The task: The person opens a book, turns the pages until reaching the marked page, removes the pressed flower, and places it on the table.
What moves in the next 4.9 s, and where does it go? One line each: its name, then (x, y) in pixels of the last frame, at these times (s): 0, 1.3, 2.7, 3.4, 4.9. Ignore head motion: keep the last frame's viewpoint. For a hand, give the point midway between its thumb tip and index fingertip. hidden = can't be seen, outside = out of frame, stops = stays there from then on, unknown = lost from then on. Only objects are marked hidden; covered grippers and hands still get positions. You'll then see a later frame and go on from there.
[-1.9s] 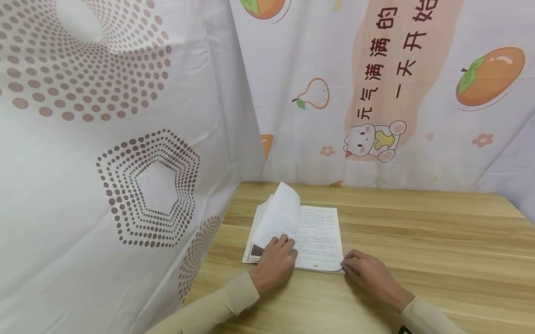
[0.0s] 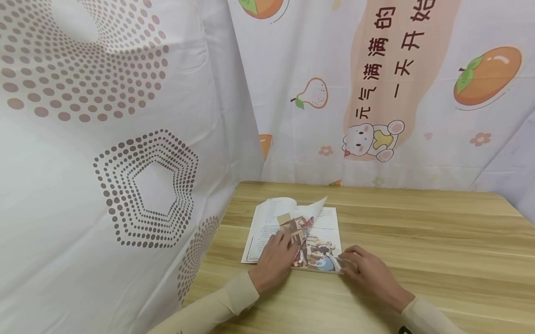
left hand: (292, 251) (297, 264) (293, 250) (291, 263) (293, 250)

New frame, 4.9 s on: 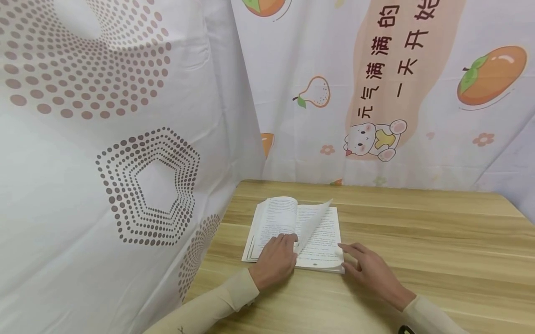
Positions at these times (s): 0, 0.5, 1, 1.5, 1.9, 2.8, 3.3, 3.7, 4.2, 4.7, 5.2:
left hand: (294, 249) (290, 252) (292, 258) (293, 263) (296, 266) (297, 266) (296, 263) (297, 257) (294, 234) (291, 251) (299, 266)
right hand: (342, 258) (341, 266) (341, 267) (342, 267) (341, 269) (342, 268) (341, 263) (340, 252) (340, 269) stops

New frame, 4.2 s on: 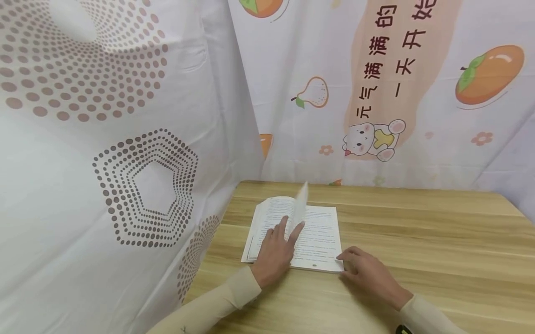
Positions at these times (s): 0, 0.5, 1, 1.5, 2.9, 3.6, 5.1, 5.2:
left hand: (293, 235) (290, 252) (298, 267) (295, 263) (290, 250) stops
right hand: (339, 270) (341, 270) (340, 269) (338, 260) (332, 265) (318, 249) (320, 243) (321, 243)

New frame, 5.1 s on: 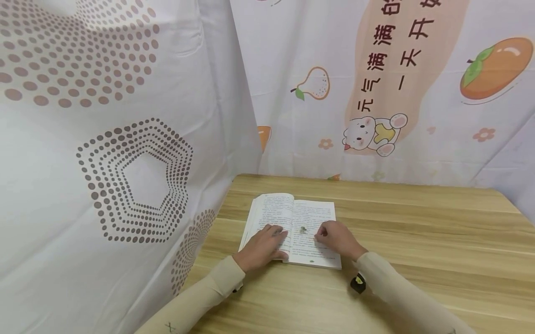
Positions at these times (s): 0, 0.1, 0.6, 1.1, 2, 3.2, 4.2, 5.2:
small pressed flower: (305, 230) (306, 229) (314, 226) (327, 222) (351, 224) (365, 232) stops
left hand: (286, 247) (286, 247) (286, 247) (286, 247) (286, 248) (286, 248) (283, 253) (263, 235)
right hand: (317, 239) (318, 239) (326, 237) (340, 234) (363, 236) (379, 246) (354, 252) (337, 260)

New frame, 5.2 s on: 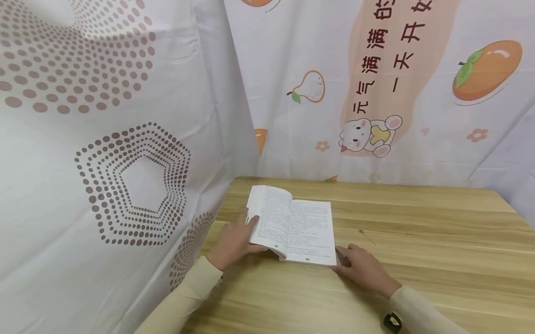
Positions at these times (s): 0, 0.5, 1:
illustrated paperback book: (290, 229) (293, 228) (308, 230)
left hand: (260, 236) (270, 223) (308, 243)

